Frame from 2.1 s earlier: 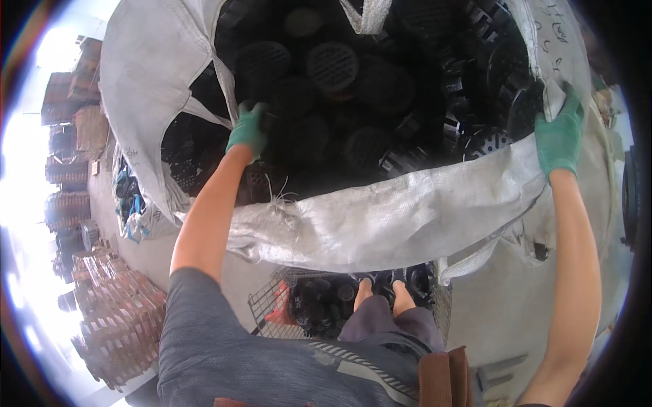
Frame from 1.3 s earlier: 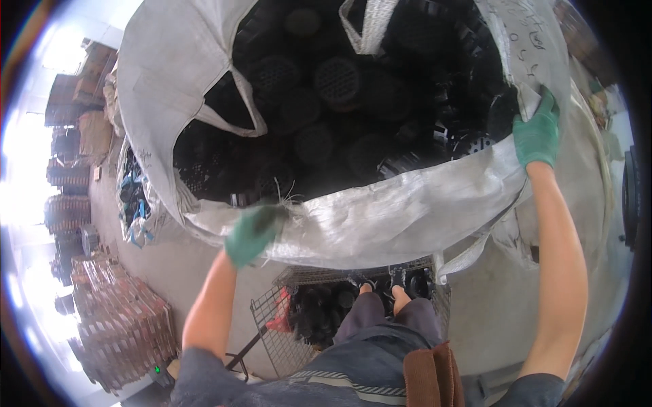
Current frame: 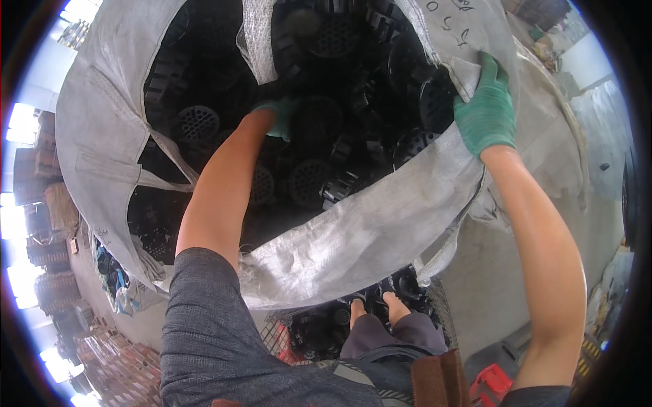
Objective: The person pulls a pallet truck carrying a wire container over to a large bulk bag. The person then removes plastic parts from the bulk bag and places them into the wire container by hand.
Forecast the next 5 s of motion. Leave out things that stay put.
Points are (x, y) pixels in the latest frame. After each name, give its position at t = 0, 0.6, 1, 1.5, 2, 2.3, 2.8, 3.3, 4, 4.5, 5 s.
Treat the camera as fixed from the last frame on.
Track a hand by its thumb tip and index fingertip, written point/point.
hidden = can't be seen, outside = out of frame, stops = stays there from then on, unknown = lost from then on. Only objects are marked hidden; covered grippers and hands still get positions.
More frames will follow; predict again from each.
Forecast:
black round perforated plastic part: (312, 122) (242, 202) (280, 363) hidden hidden hidden hidden hidden hidden hidden hidden
bunch of black round plastic parts: (438, 102) (438, 102) (438, 102) (438, 102) (438, 102) (438, 102) (438, 102) (438, 102) (438, 102) (433, 71) (425, 86)
left hand: (283, 138)/(301, 101) (234, 231)/(210, 186) (285, 378)/(266, 358) (289, 187)/(282, 162) (358, 147)/(343, 131) (360, 175)/(348, 158) (361, 201)/(344, 183) (394, 292)/(365, 272) (378, 184)/(349, 159) (437, 79)/(405, 41) (423, 99)/(379, 72)
right hand: (466, 90)/(483, 52) (467, 89)/(484, 51) (464, 82)/(483, 46) (472, 86)/(489, 49) (469, 93)/(486, 52) (464, 93)/(483, 53) (468, 90)/(485, 50) (458, 86)/(486, 48) (458, 87)/(488, 48) (475, 66)/(481, 53) (465, 61)/(462, 49)

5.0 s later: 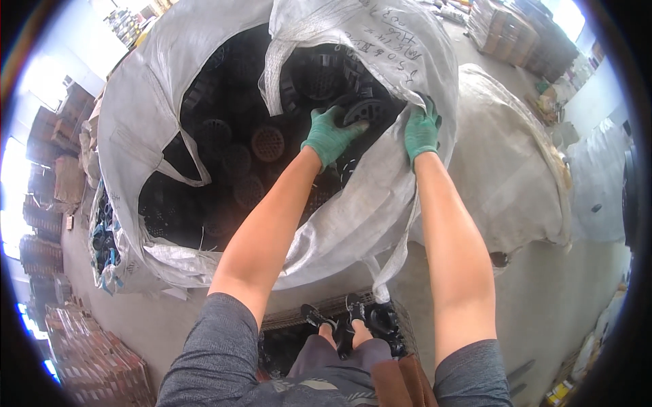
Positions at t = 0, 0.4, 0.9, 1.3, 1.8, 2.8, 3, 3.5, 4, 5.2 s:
bunch of black round plastic parts: (365, 117) (361, 127) (299, 189) (263, 204) (222, 224) (244, 390) hidden hidden hidden hidden
left hand: (369, 128)/(343, 111) (360, 171)/(345, 157) (288, 196)/(278, 183) (244, 243)/(222, 219) (216, 249)/(206, 235) (236, 406)/(226, 402) (210, 360)/(197, 352) (261, 224)/(263, 202) (245, 216)/(244, 207) (262, 243)/(265, 217)
right hand: (411, 100)/(414, 91) (424, 101)/(422, 99) (388, 114)/(404, 102) (387, 114)/(405, 102) (392, 114)/(411, 101) (423, 91)/(437, 85) (431, 93)/(445, 87) (414, 110)/(434, 103) (412, 111)/(430, 98) (410, 105)/(431, 99)

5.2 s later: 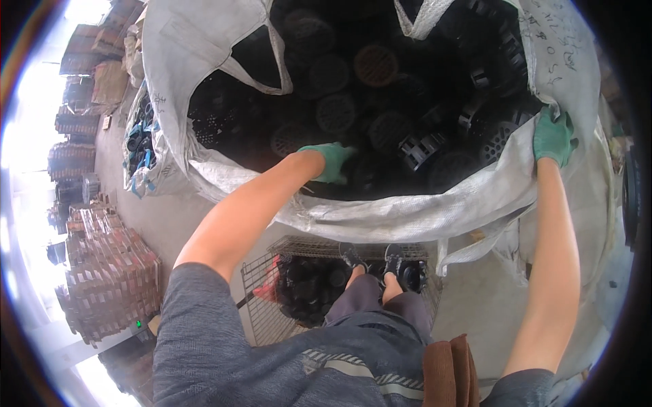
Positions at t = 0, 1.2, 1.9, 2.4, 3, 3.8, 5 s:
pair of black slotted plastic parts: hidden hidden hidden hidden (415, 52) (252, 259) hidden
left hand: (345, 182)/(354, 151) (457, 161)/(471, 149) (453, 81)/(473, 63) (422, 72)/(440, 63) (426, 30)/(436, 29) (235, 270)/(248, 267) (388, 87)/(396, 64)

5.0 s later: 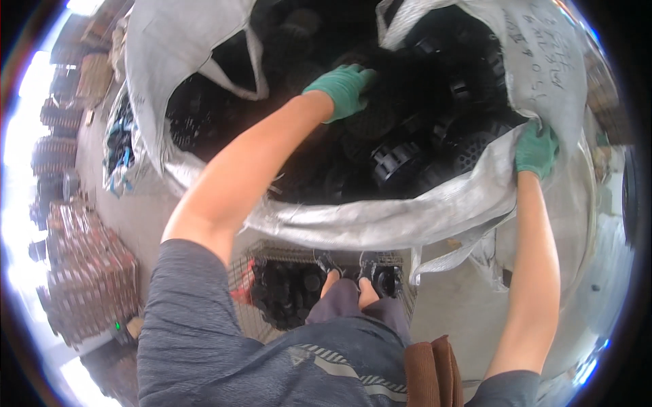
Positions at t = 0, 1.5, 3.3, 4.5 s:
black round perforated plastic part: hidden (369, 120) (239, 332) hidden
left hand: (363, 96)/(373, 73) (384, 105)/(395, 95) (244, 323)/(242, 310) (309, 171)/(335, 156)

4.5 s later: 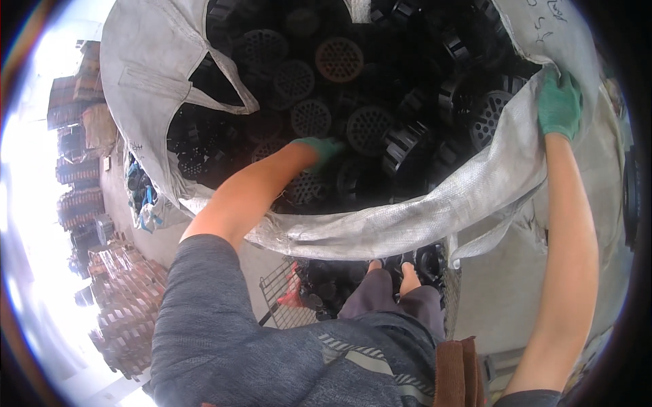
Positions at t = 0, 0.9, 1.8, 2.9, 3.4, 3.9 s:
black round perforated plastic part: (306, 183) (278, 333) hidden hidden hidden hidden
black round perforated plastic part: (359, 183) (359, 183) (359, 183) (359, 178) (249, 288) hidden
left hand: (320, 172)/(344, 149) (262, 328)/(255, 314) (325, 160)/(337, 136) (353, 195)/(348, 158) (242, 307)/(222, 280) (219, 207)/(223, 197)

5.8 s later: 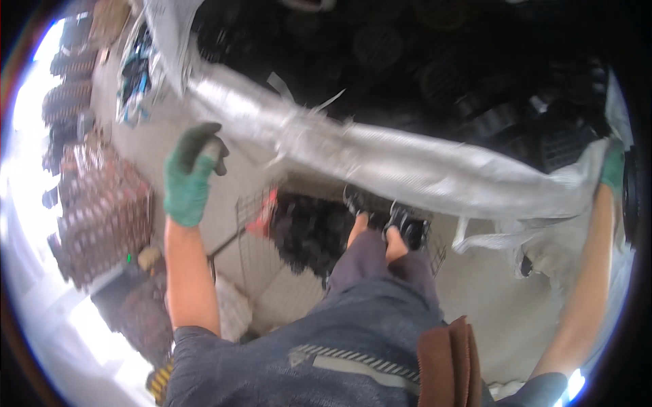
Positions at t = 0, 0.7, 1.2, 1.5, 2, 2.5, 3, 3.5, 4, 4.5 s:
black round perforated plastic part: hidden hidden hidden hidden hidden (379, 128) (334, 48) (259, 269) hidden hidden
left hand: (217, 148)/(218, 129) (511, 140)/(501, 106) (481, 115)/(457, 82) (423, 227)/(416, 186) (364, 114)/(374, 106) (357, 139)/(380, 116) (301, 64)/(310, 23) (257, 279)/(244, 249) (409, 86)/(394, 71) (416, 124)/(400, 105)
right hand: (613, 141)/(621, 146) (610, 138)/(615, 140) (607, 133)/(612, 135) (610, 142)/(615, 146) (611, 136)/(616, 141) (612, 139)/(617, 142) (610, 134)/(616, 139) stops

